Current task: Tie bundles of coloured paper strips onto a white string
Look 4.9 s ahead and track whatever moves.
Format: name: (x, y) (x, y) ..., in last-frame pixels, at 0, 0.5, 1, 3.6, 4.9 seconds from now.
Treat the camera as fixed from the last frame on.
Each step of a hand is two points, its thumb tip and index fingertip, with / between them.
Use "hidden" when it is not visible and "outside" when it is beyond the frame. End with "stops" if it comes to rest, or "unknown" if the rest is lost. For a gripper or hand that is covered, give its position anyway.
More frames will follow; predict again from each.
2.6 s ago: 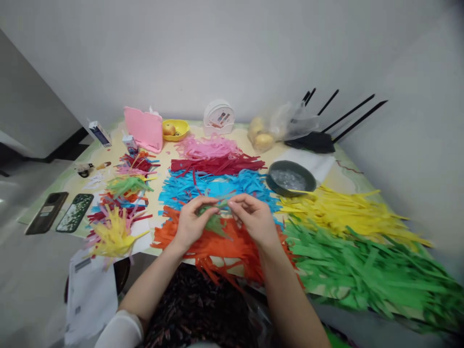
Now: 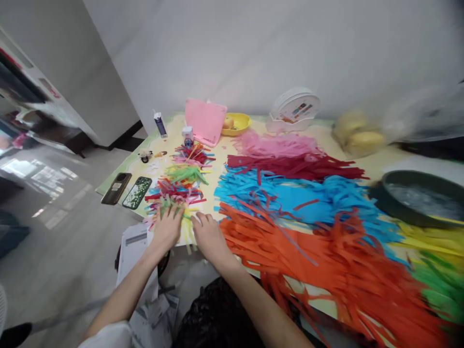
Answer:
green paper strip bundle: (171, 208) (191, 221) stops
white string: hidden hidden hidden (338, 274) (363, 306)
right hand: (196, 227)/(189, 218) (275, 312)/(262, 296) outside outside (441, 280)/(416, 284)

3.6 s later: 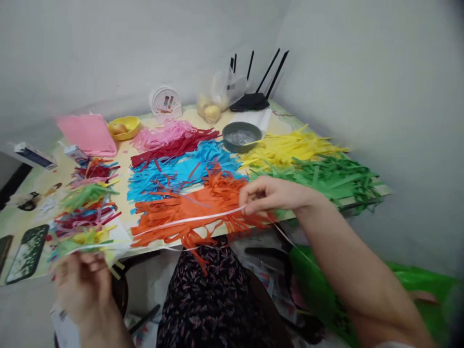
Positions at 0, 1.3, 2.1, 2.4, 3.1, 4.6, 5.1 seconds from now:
white string: (185, 221) (222, 228) (187, 221) (172, 236) (181, 240) (179, 246) (156, 256)
right hand: (236, 214)/(239, 216) (245, 189)/(245, 197) (184, 207)/(187, 212) (174, 218)/(175, 217) (183, 222)/(178, 228) (178, 230)/(178, 231) (140, 239)/(144, 245)

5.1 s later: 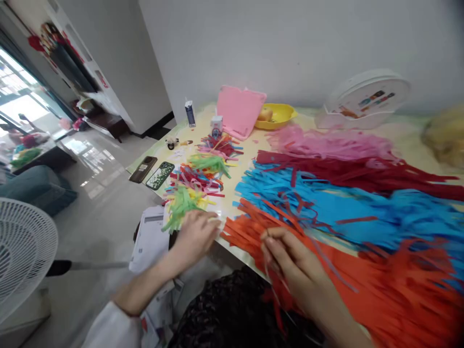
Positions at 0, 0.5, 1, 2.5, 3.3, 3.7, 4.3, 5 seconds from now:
bunch of multicoloured paper strips: (194, 186) (194, 186) (187, 182) (126, 189) (309, 207) (315, 216) (309, 219) (306, 220)
white string: (270, 271) (250, 245) (250, 240) (250, 242) (379, 250) (337, 256) (315, 258) (386, 234)
left hand: (218, 228)/(224, 224) (199, 204)/(203, 200) (203, 194)/(207, 190) (116, 168)/(115, 171) (331, 174)/(326, 170) (350, 186)/(339, 181) (348, 188)/(340, 185) (351, 203)/(353, 203)
right hand: (261, 236)/(256, 243) (211, 194)/(209, 188) (217, 182)/(216, 180) (218, 181)/(211, 168) outside (374, 204)/(358, 208) (368, 202)/(353, 210) (391, 200)/(374, 199)

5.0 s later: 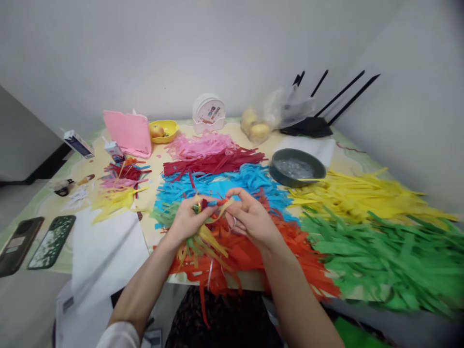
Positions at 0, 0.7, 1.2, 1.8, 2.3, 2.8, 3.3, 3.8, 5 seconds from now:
bunch of multicoloured paper strips: (199, 235) (199, 226) (200, 225) (202, 230) (198, 232) (192, 237) (196, 225) (197, 224) (202, 224)
white string: (233, 224) (240, 247) (221, 257) (218, 259) (251, 196) (216, 269) (215, 270) (216, 262) (217, 268)
left hand: (217, 206)/(220, 204) (205, 194)/(203, 191) (209, 199)/(206, 193) (217, 209)/(217, 206) (218, 208)/(216, 208) (218, 213)/(216, 213) (208, 199)/(205, 196) (209, 200)/(209, 196) (212, 207)/(214, 202)
right hand: (224, 203)/(224, 199) (317, 188)/(321, 192) (219, 203)/(213, 206) (218, 202)/(220, 200) (305, 180)/(308, 186) (203, 202)/(203, 202) (224, 196)/(223, 198) (216, 205)/(218, 213) (219, 206)/(216, 196)

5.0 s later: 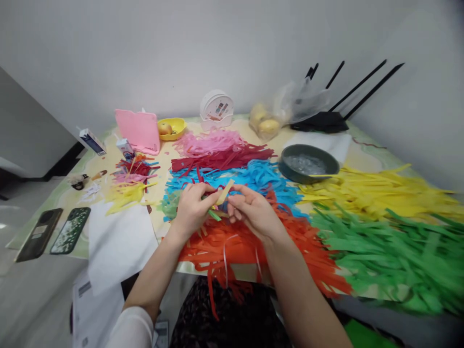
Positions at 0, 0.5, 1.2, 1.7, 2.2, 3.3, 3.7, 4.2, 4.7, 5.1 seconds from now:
bunch of multicoloured paper strips: (210, 215) (217, 218) (216, 229) (217, 232) (201, 224) (197, 205) (195, 215) (196, 218) (201, 230) (203, 232)
white string: (225, 255) (228, 260) (232, 266) (232, 268) hidden (230, 268) stops
left hand: (220, 199)/(222, 194) (225, 203)/(226, 200) (228, 202)/(227, 203) (230, 214)/(233, 215) (203, 194)/(205, 195) (187, 196)/(179, 176) (187, 195)/(195, 192) (198, 200)/(200, 190) (205, 199)/(203, 198) (209, 203)/(209, 202)
right hand: (227, 197)/(224, 189) (235, 202)/(228, 195) (235, 215)/(228, 197) (238, 209)/(235, 204) unknown

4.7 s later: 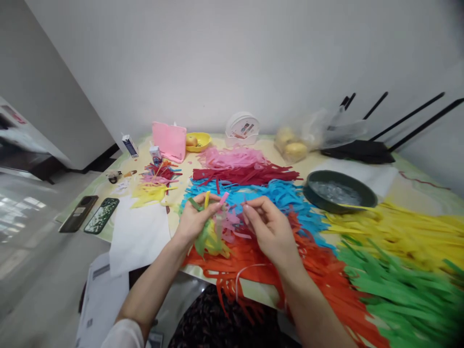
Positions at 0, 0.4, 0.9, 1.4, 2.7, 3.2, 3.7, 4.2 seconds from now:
bunch of multicoloured paper strips: (216, 229) (218, 231) (219, 231) (223, 233) (213, 237) (226, 226) (231, 233) (234, 236)
left hand: (223, 202)/(222, 201) (227, 206)/(227, 206) (230, 206)/(226, 205) (235, 212)/(231, 212) (224, 214)/(220, 203) (221, 208)/(227, 200) (234, 212)/(231, 206) (239, 217)/(238, 212)
right hand: (244, 207)/(242, 213) (240, 215)/(235, 219) (239, 215)/(235, 222) (237, 213)/(237, 222) (222, 207)/(219, 206) (237, 198)/(237, 203) (246, 216)/(246, 222) (244, 216)/(245, 222)

